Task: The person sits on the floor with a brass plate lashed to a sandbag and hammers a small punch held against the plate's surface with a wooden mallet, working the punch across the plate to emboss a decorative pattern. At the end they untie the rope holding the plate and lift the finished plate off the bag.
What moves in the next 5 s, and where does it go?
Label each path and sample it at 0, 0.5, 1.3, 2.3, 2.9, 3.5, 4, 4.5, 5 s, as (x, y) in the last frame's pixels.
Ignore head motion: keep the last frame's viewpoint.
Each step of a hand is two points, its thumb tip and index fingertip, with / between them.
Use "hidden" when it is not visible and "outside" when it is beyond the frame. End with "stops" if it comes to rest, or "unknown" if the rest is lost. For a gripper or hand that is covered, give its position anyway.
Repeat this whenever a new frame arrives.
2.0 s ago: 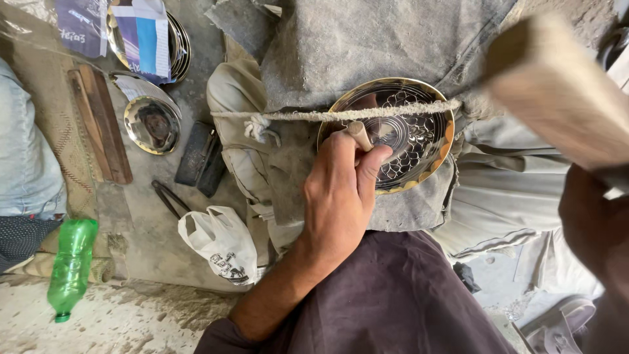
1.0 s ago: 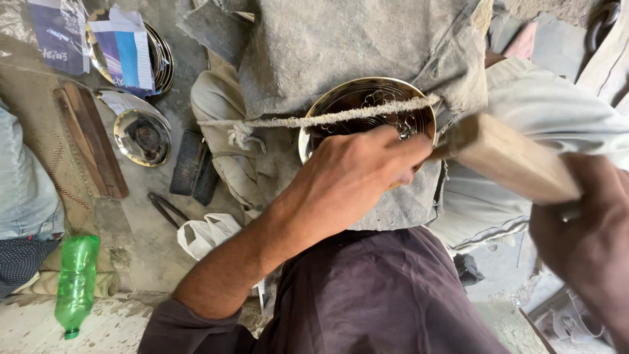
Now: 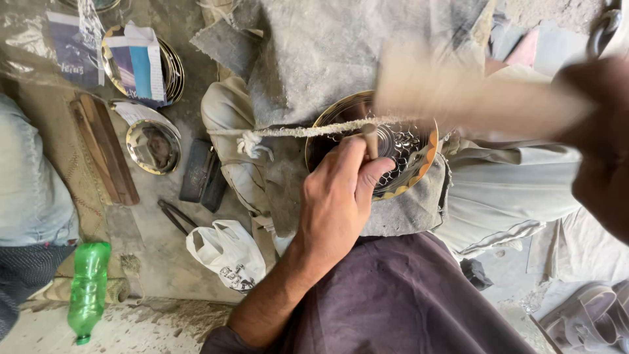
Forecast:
small punch with wooden handle: (371, 143) (438, 161) (285, 165) (272, 185) (442, 158) (434, 152) (373, 144) (415, 140) (461, 185)
wooden bar mallet: (482, 100) (545, 173) (468, 300) (468, 300) (590, 207) (568, 151) (561, 68) (587, 89) (597, 202)
left hand: (392, 161)/(371, 150) (420, 187)/(426, 161) (298, 183)/(286, 158) (304, 202)/(288, 182) (433, 185)/(449, 141) (415, 168)/(434, 138) (398, 161)/(377, 142) (423, 165)/(414, 123) (432, 180)/(456, 169)
right hand: (579, 110)/(559, 66) (555, 210)/(589, 191) (485, 222)/(492, 204) (468, 214)/(482, 209) (516, 240)/(581, 218) (556, 178)/(588, 154) (591, 127)/(586, 80) (594, 154)/(594, 118) (524, 232)/(555, 228)

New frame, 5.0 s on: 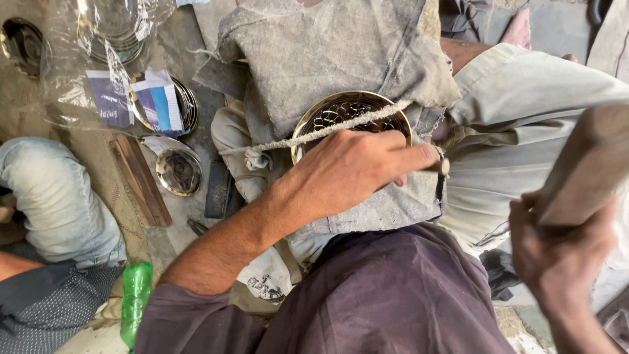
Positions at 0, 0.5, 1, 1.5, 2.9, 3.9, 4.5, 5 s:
small punch with wooden handle: (436, 166) (421, 160) (372, 140) (382, 139) (412, 173) (331, 144) (317, 155) (334, 146)
wooden bar mallet: (585, 167) (567, 172) (477, 130) (529, 109) (492, 176) (436, 76) (410, 19) (438, 40)
left hand: (409, 165)/(430, 151) (395, 173)/(422, 154) (380, 161)/(371, 121) (388, 162)/(376, 133) (386, 172)/(411, 159) (351, 156)/(333, 143) (342, 160)/(322, 169) (353, 161)/(334, 151)
right hand: (524, 208)/(554, 200) (510, 206)/(532, 196) (552, 145)/(547, 119) (554, 155)/(554, 121) (507, 206)/(530, 197) (541, 77)/(503, 45) (485, 56)/(447, 35) (541, 70)/(512, 36)

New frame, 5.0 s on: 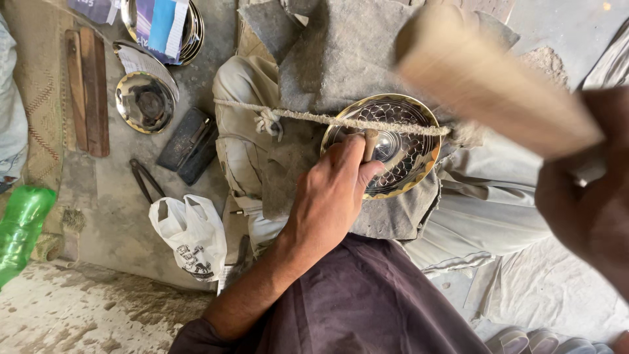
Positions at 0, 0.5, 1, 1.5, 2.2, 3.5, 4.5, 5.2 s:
small punch with wooden handle: (370, 146) (276, 121) (288, 123) (262, 141) (368, 154) (371, 152) (403, 133) (419, 144)
wooden bar mallet: (506, 93) (478, 244) (404, 295) (404, 295) (451, 260) (458, 82) (548, 95) (551, 129)
brass plate with scale pattern: (380, 147) (380, 147) (367, 168) (373, 165) (388, 150) stops
left hand: (382, 166)/(366, 150) (294, 137)/(281, 116) (298, 142)/(292, 111) (283, 158)/(274, 133) (393, 175)/(372, 164) (399, 165)/(376, 165) (408, 154)/(399, 127) (412, 166)/(418, 134)
right hand: (566, 153)/(561, 117) (463, 238)/(486, 229) (419, 178)/(424, 175) (406, 196)/(436, 169) (441, 269)/(450, 254) (540, 108)/(535, 71) (555, 192)/(561, 173) (523, 201)/(528, 191)

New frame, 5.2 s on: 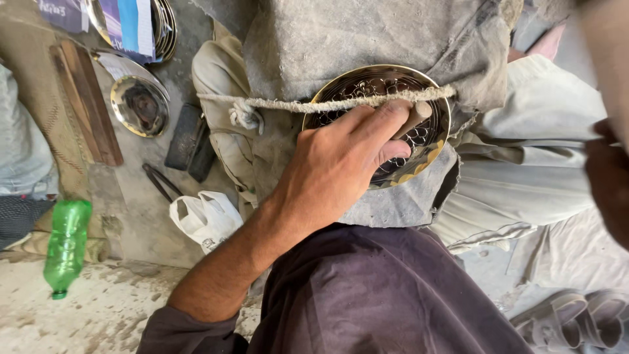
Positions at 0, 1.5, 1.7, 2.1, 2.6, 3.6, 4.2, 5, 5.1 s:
small punch with wooden handle: (414, 118) (438, 156) (441, 172) (394, 132) (365, 130) hidden (416, 159) (340, 144) (330, 144)
wooden bar mallet: (609, 64) (545, 244) (535, 257) (504, 139) (501, 102) (476, 268) (549, 238) (468, 86) (465, 24)
left hand: (409, 147)/(410, 106) (407, 172)/(425, 148) (402, 168)/(434, 155) (388, 150)/(393, 119) (377, 156)/(362, 130) (395, 197)/(420, 203) (389, 175)/(410, 151) (364, 155)/(338, 148) (359, 156)/(334, 154)
right hand: (571, 162)/(579, 149) (491, 253)/(518, 245) (506, 240)/(540, 230) (517, 180)/(545, 160) (526, 157)/(553, 137) (443, 250)/(459, 255) (509, 229)/(519, 227) (570, 98)/(576, 76) (568, 89)/(574, 67)

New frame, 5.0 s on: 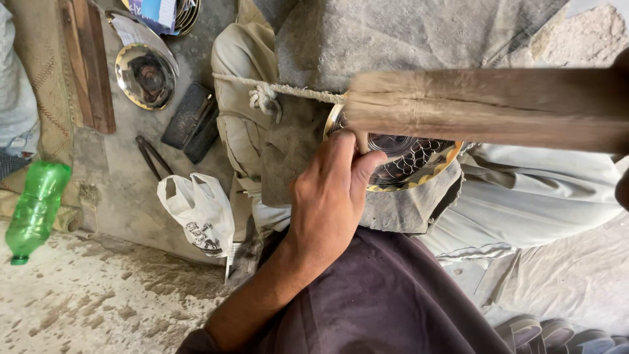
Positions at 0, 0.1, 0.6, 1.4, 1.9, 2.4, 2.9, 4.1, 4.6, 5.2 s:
small punch with wooden handle: (362, 142) (353, 140) (342, 138) (390, 128) (424, 125) (371, 141) (388, 124) (386, 128) (382, 129) (461, 188)
wooden bar mallet: (486, 108) (494, 53) (462, 80) (511, 129) (615, 231) (481, 115) (545, 53) (551, 79) (503, 98) (540, 234)
left hand: (383, 155)/(359, 146) (379, 156)/(355, 150) (374, 148)/(349, 153) (395, 152)/(380, 125) (413, 156)/(420, 117) (391, 149)/(365, 144) (407, 148)/(385, 136) (403, 154)/(387, 134) (406, 152)/(385, 147) (426, 175)/(453, 173)
right hand: (564, 135)/(572, 117) (564, 127)/(572, 109) (559, 111)/(569, 90) (566, 179)/(579, 162) (576, 177)/(589, 159) (568, 120)/(581, 99) (574, 133)/(589, 113) (566, 148)/(586, 128) (576, 132)/(596, 112) (508, 241)/(522, 239)

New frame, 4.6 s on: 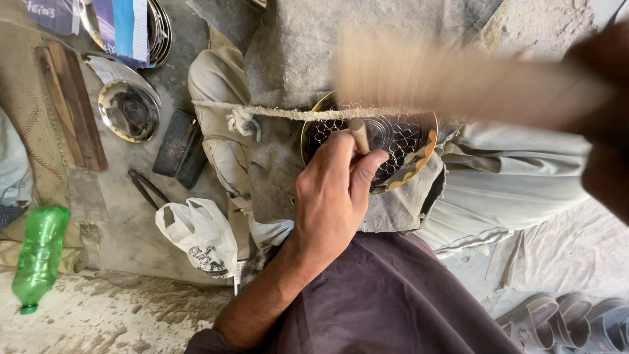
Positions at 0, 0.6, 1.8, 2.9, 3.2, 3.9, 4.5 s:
small punch with wooden handle: (360, 136) (446, 182) (405, 144) (352, 137) (365, 143) (434, 194) (437, 205)
wooden bar mallet: (477, 87) (534, 214) (511, 150) (493, 75) (472, 111) (492, 227) (499, 289)
left hand: (385, 156)/(365, 153) (411, 174)/(437, 168) (391, 162)/(389, 138) (376, 153)/(356, 149) (385, 154)/(366, 144) (407, 186)/(425, 178) (406, 185)/(430, 189)
right hand: (551, 111)/(567, 89) (504, 225)/(517, 221) (543, 182)/(554, 173) (555, 127)/(558, 96) (565, 126)/(565, 87) (485, 247)/(507, 248) (464, 272)/(498, 271)

